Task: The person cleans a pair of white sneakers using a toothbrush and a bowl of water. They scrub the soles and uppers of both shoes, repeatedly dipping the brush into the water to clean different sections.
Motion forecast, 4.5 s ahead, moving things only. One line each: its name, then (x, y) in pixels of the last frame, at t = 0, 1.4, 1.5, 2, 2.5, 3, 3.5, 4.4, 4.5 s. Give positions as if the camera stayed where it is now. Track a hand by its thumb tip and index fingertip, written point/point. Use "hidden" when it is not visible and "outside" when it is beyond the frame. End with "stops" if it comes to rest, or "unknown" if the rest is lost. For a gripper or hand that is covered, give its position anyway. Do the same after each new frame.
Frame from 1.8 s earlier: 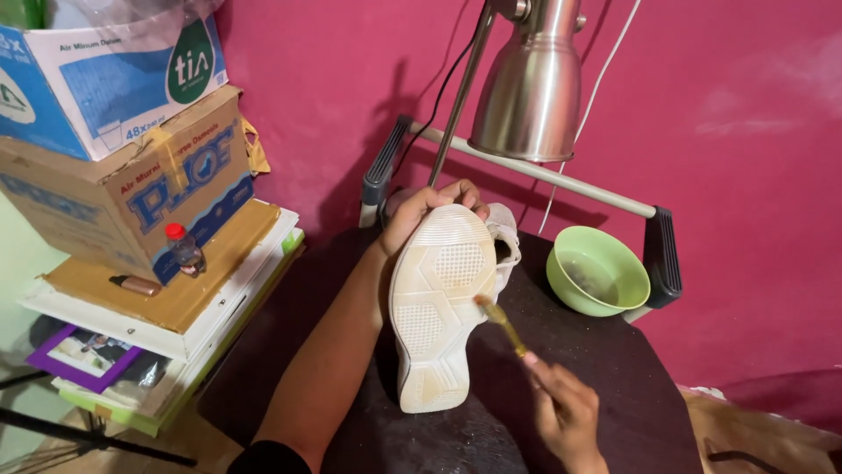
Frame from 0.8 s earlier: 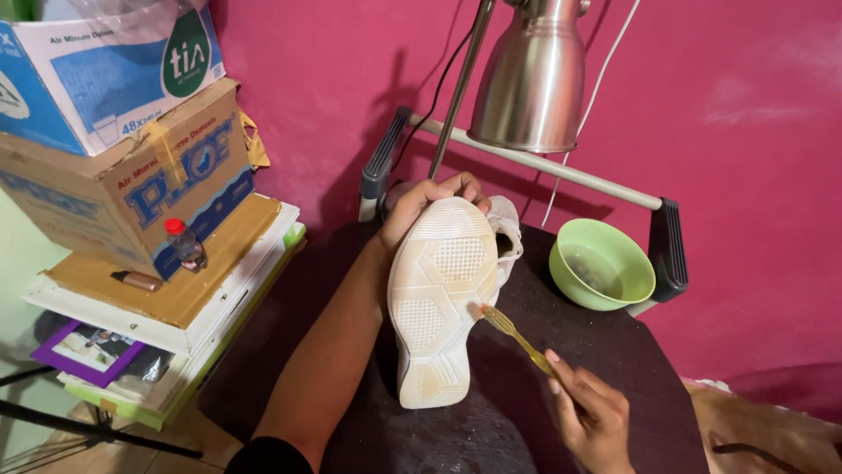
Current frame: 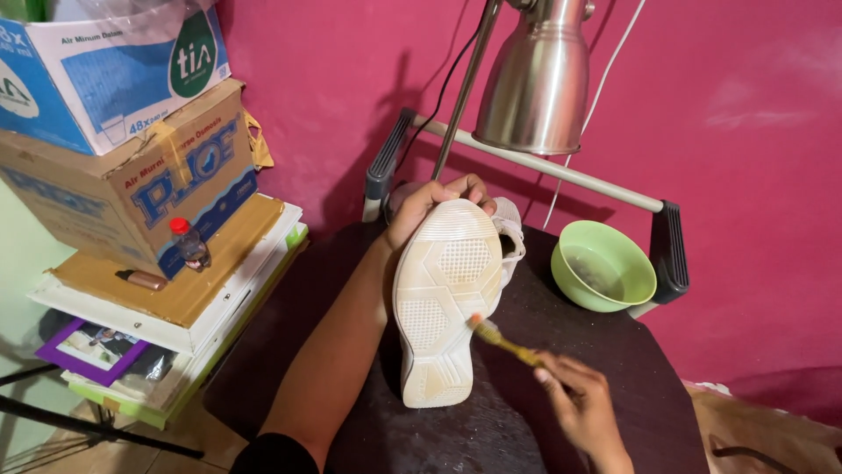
yellow toothbrush: (513, 349) (486, 375) (491, 367) (477, 372) (494, 388) (513, 374) (507, 394) (506, 383) (503, 384)
right hand: (537, 374)/(532, 354) (513, 391)/(502, 377) (521, 384)/(511, 365) (509, 388)/(497, 372) (526, 399)/(515, 388) (544, 390)/(531, 377) (543, 405)/(533, 396) (545, 399)/(536, 387) (538, 400)/(528, 387)

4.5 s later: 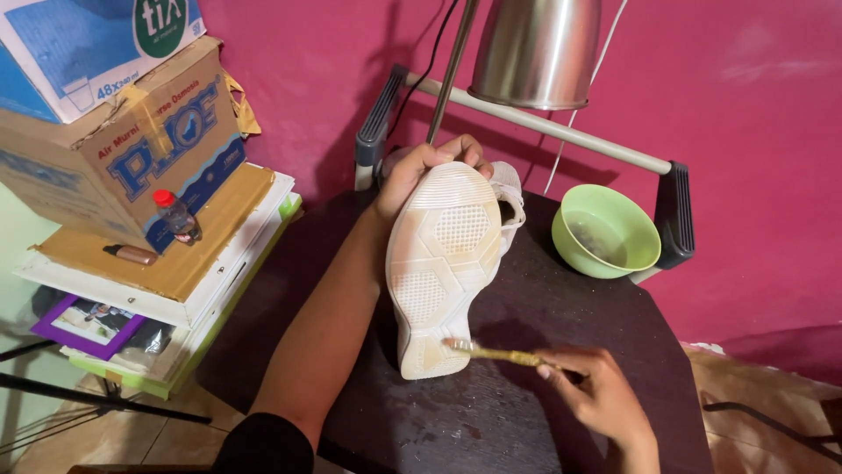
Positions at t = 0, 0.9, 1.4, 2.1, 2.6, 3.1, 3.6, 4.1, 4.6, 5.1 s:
white sneaker: (441, 265) (440, 265) (443, 265) (452, 287) (453, 282) (482, 280) (496, 277) (511, 293) (501, 302) (546, 366)
yellow toothbrush: (501, 354) (561, 313) (572, 285) (621, 249) (623, 245) (647, 248) (664, 251) (650, 250) stops
left hand: (447, 159)/(465, 166) (445, 158)/(458, 165) (448, 156)/(465, 164) (459, 187)/(479, 189) (465, 182)/(482, 185) (494, 199)/(513, 205) (503, 175)/(514, 177) (537, 289)/(536, 204) (520, 333)/(547, 211) (584, 418)/(580, 249)
right hand: (537, 369)/(528, 357) (587, 342)/(582, 330) (600, 325)/(577, 325) (635, 267)/(632, 259) (641, 266)/(634, 261) (658, 286)/(660, 268) (657, 303)/(670, 278) (653, 305)/(659, 283) (662, 310)/(665, 279) (658, 300)/(661, 277)

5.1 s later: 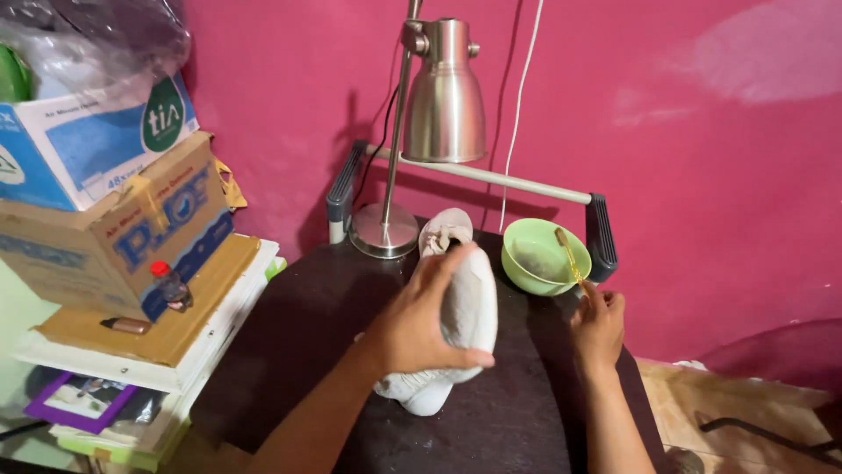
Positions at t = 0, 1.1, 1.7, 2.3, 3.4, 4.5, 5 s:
white sneaker: (450, 329) (430, 393) (438, 410) (435, 422) (452, 398) (459, 356) (448, 375)
yellow toothbrush: (572, 261) (567, 272) (568, 283) (566, 278) (571, 275) (567, 262) (573, 259)
left hand: (485, 368)/(470, 247) (490, 442)/(526, 375) (445, 435)/(451, 389) outside/(330, 421) (406, 422)/(395, 389) (476, 370)/(413, 343) (469, 420)/(454, 352)

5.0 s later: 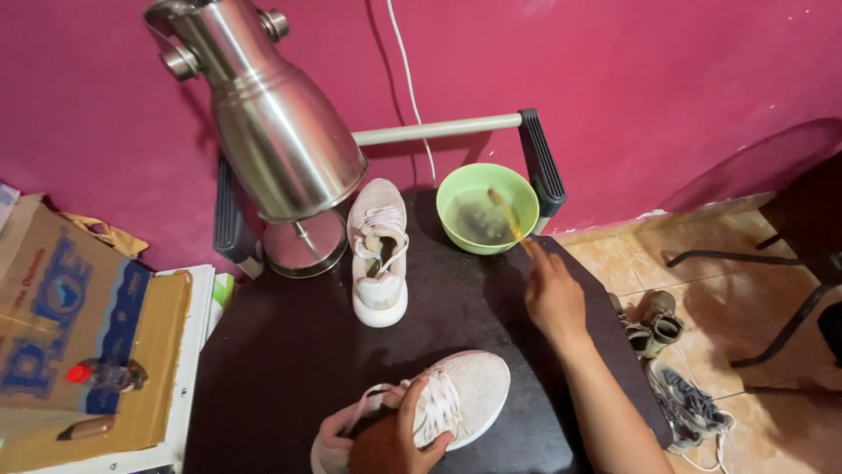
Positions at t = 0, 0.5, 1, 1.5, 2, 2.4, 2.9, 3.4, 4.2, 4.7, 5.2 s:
white sneaker: (416, 411) (416, 423) (416, 435) (414, 438) (415, 435) (408, 450) (410, 447) (410, 444) (400, 414) stops
yellow toothbrush: (513, 222) (516, 221) (517, 228) (519, 225) (518, 229) (513, 229) (515, 229) (513, 228) (495, 380) (490, 361) (498, 362)
left hand: (452, 442)/(416, 379) (444, 440)/(421, 387) (446, 451)/(422, 396) (443, 452)/(421, 403) (444, 449)/(414, 394) (415, 445)/(400, 393) (407, 443)/(410, 392) (412, 445)/(415, 425) (427, 418)/(412, 408) (426, 416)/(412, 426) (418, 425)/(419, 432)
right hand: (536, 279)/(528, 239) (536, 274)/(529, 239) (536, 285)/(528, 244) (538, 284)/(530, 243) (540, 283)/(529, 244) (538, 279)/(528, 245) (538, 281)/(528, 245) (537, 281)/(527, 246) (531, 451)/(515, 405) (522, 420)/(509, 386) (533, 422)/(515, 383)

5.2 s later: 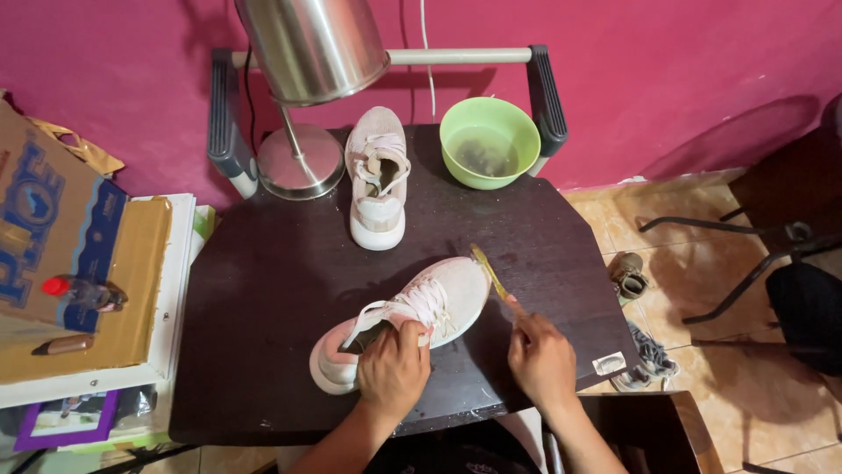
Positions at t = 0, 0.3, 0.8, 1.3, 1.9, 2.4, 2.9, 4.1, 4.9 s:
white sneaker: (403, 320) (402, 321) (404, 319) (407, 316) (408, 317) (407, 319) (415, 315) (437, 302) (435, 308)
yellow toothbrush: (495, 279) (498, 292) (500, 299) (492, 323) (497, 330) (511, 301) (515, 302) (452, 370) (432, 380)
left hand: (418, 329)/(420, 334) (420, 328)/(418, 334) (426, 323)/(414, 323) (426, 323)/(408, 313) (424, 323)/(403, 310) (424, 325)/(403, 312) (396, 358)/(378, 319) (377, 335)/(375, 308) (367, 340)/(371, 313)
right hand: (523, 332)/(509, 299) (525, 342)/(508, 316) (524, 351)/(520, 322) (526, 373)/(514, 343) (548, 359)/(524, 340) (546, 338)/(534, 312) (549, 345)/(535, 318) (484, 412)/(470, 390) (479, 413)/(462, 398)

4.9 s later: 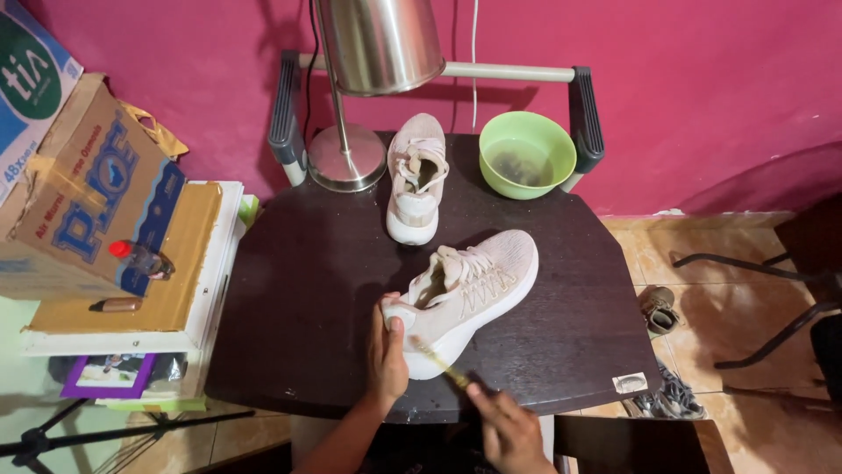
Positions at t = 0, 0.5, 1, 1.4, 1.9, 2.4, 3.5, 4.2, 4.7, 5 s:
white sneaker: (459, 299) (441, 313) (418, 322) (411, 343) (412, 336) (423, 319) (427, 317) (421, 318) (423, 319) (422, 307)
yellow toothbrush: (449, 370) (467, 356) (574, 285) (561, 164) (555, 153) (566, 172) (555, 194) stops
left hand: (392, 320)/(398, 297) (368, 328)/(374, 305) (342, 332)/(350, 308) (338, 364)/(342, 331) (337, 359)/(332, 321) (353, 338)/(348, 306) (352, 341)/(350, 310) (347, 340)/(346, 312) (349, 344)/(343, 313) (338, 327)/(338, 301)
right hand: (491, 409)/(476, 389) (503, 405)/(496, 381) (589, 344)/(590, 315) (581, 178)/(569, 174) (575, 173)/(560, 152) (584, 217)/(578, 186) (566, 229)/(587, 187) (558, 238)/(555, 199) (562, 236)/(572, 193) (568, 239)/(563, 203)

